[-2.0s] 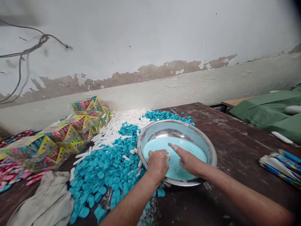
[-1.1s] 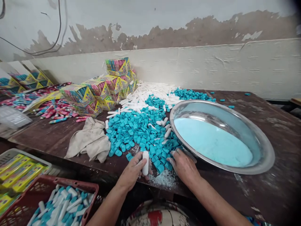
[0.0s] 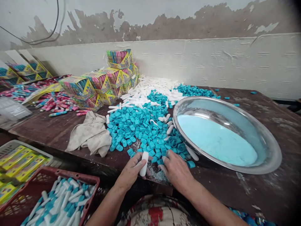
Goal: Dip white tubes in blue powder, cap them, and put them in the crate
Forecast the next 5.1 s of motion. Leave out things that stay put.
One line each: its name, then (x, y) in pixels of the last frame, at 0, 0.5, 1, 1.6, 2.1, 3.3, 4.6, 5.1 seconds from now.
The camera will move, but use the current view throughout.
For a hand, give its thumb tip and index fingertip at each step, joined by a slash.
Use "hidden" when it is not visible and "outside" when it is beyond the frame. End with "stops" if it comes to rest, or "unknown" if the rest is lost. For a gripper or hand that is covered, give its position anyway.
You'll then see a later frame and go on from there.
white tube: (144, 164) (145, 167) (147, 167) (148, 168) (155, 172) (140, 164) (61, 199) hidden
blue cap: hidden hidden hidden (166, 162) (163, 165) (145, 159) (70, 188) hidden
left hand: (147, 158)/(151, 158) (148, 162)/(152, 160) (151, 162)/(154, 160) (152, 164)/(155, 164) (157, 172)/(156, 178) (146, 166)/(142, 166) (72, 198)/(70, 194) (167, 134)/(167, 131)
right hand: (163, 165)/(164, 162) (162, 168)/(158, 164) (171, 169)/(167, 164) (166, 164)/(163, 163) (165, 163)/(168, 167) (164, 162)/(161, 163) (162, 169)/(160, 162) (181, 172)/(176, 167)

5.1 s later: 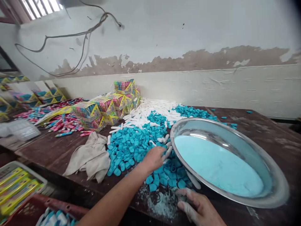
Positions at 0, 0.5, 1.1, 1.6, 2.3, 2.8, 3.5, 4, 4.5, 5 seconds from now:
white tube: (168, 153) (161, 148) (201, 179) (202, 162) (193, 161) (198, 161) (206, 161) (210, 154) (198, 150) (138, 177)
left hand: (165, 157)/(165, 153) (158, 155)/(159, 156) (183, 185)/(181, 174) (189, 159)/(181, 151) (188, 159)/(181, 151) (188, 159)/(181, 151) (194, 161)/(190, 153) (211, 157)/(208, 156) (199, 154)/(198, 152) (140, 173)/(140, 170)
right hand: (178, 202)/(174, 197) (182, 194)/(175, 189) (200, 183)/(195, 179) (205, 163)/(206, 167) (199, 166)/(199, 170) unknown

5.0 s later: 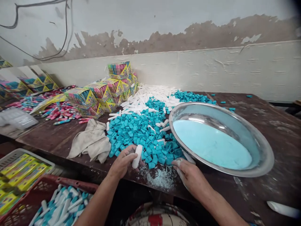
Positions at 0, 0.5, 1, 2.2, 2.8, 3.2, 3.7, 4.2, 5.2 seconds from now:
white tube: (137, 156) (126, 157) (124, 156) (149, 179) (149, 178) (129, 165) (136, 172) (141, 174) (133, 176)
blue cap: hidden hidden hidden (157, 174) (154, 175) (134, 160) (141, 166) (146, 171) (137, 172)
blue cap: hidden hidden hidden hidden hidden hidden (150, 161) (148, 168) (147, 165)
left hand: (139, 153)/(140, 151) (128, 157)/(130, 152) (125, 156)/(129, 153) (153, 184)/(152, 186) (150, 181)/(151, 181) (136, 165)/(134, 166) (143, 172)/(140, 175) (146, 176)/(143, 177) (142, 178)/(138, 179)
right hand: (176, 165)/(170, 166) (155, 161)/(151, 158) (151, 157)/(148, 154) (157, 174)/(159, 173) (159, 177)/(157, 176) (149, 155)/(147, 155) (150, 160)/(150, 161) (148, 165)/(151, 167) (147, 163)/(149, 164)

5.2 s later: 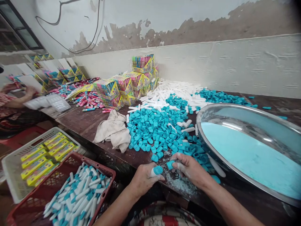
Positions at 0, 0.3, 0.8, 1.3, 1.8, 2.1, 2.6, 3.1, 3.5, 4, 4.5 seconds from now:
white tube: (153, 173) (149, 171) (137, 163) (143, 159) (150, 167) (156, 175) (157, 178) (87, 174) hidden hidden hidden
blue cap: (158, 170) (154, 165) (139, 156) (147, 153) (154, 162) (162, 173) (163, 175) hidden hidden hidden hidden
blue cap: hidden hidden hidden (153, 154) (166, 166) (168, 171) hidden hidden hidden hidden hidden
white tube: (216, 166) (216, 166) (216, 166) (216, 166) (216, 166) (216, 166) (216, 166) (216, 166) (218, 168) (215, 164) (206, 165)
left hand: (163, 177)/(159, 177) (158, 174)/(155, 173) (145, 162)/(142, 166) (151, 161)/(150, 162) (159, 172)/(158, 170) (161, 181)/(158, 181) (163, 183)/(159, 183) (96, 170)/(92, 164) (200, 167)/(209, 169) (191, 163)/(195, 164) (205, 175)/(202, 170)
right hand: (171, 164)/(172, 164) (170, 160)/(171, 162) (172, 159)/(168, 158) (156, 160)/(153, 158) (167, 165)/(167, 166) (169, 171)/(171, 173) (163, 178)/(163, 178) (188, 168)/(186, 169) (224, 183)/(216, 176) (226, 182)/(219, 178) (218, 181)/(216, 178)

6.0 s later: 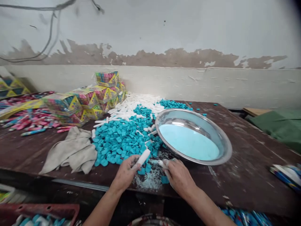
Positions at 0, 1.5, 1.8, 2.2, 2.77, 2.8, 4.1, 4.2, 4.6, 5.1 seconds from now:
white tube: (143, 158) (171, 142) (178, 142) (173, 141) (173, 141) (174, 140) (150, 136) (138, 146) (123, 166) (133, 169)
left hand: (141, 164)/(142, 158) (168, 139)/(157, 132) (168, 139)/(158, 132) (167, 139)/(157, 133) (167, 139)/(156, 133) (166, 139)/(156, 132) (155, 139)/(155, 138) (142, 149)/(142, 150) (127, 168)/(127, 168) (136, 173)/(137, 174)
right hand: (167, 168)/(162, 163) (175, 146)/(172, 146) (183, 142)/(180, 145) (176, 143)/(173, 144) (177, 144)/(175, 145) (178, 144)/(176, 144) (185, 150)/(179, 149) (170, 163)/(164, 166) (145, 170)/(141, 172) (146, 165)/(146, 165)

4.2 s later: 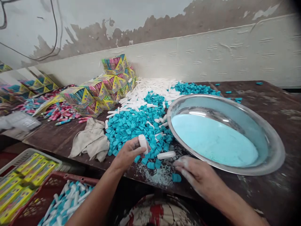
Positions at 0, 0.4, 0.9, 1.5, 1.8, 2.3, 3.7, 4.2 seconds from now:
white tube: (143, 144) (129, 161) (140, 165) (148, 175) (150, 174) (155, 177) (133, 166) (141, 157)
blue cap: hidden hidden (153, 163) (154, 164) (157, 168) (160, 172) hidden hidden
left hand: (147, 148)/(148, 148) (133, 164)/(134, 164) (142, 171)/(143, 171) (150, 181)/(150, 183) (152, 178)/(152, 182) (158, 180)/(154, 178) (141, 166)/(139, 169) (149, 159)/(150, 159)
right hand: (181, 168)/(174, 170) (153, 166)/(149, 166) (153, 164)/(153, 162) (155, 162)/(157, 162) (157, 168)/(157, 168) (160, 174)/(162, 177) (162, 141)/(158, 144) (160, 149)/(157, 148)

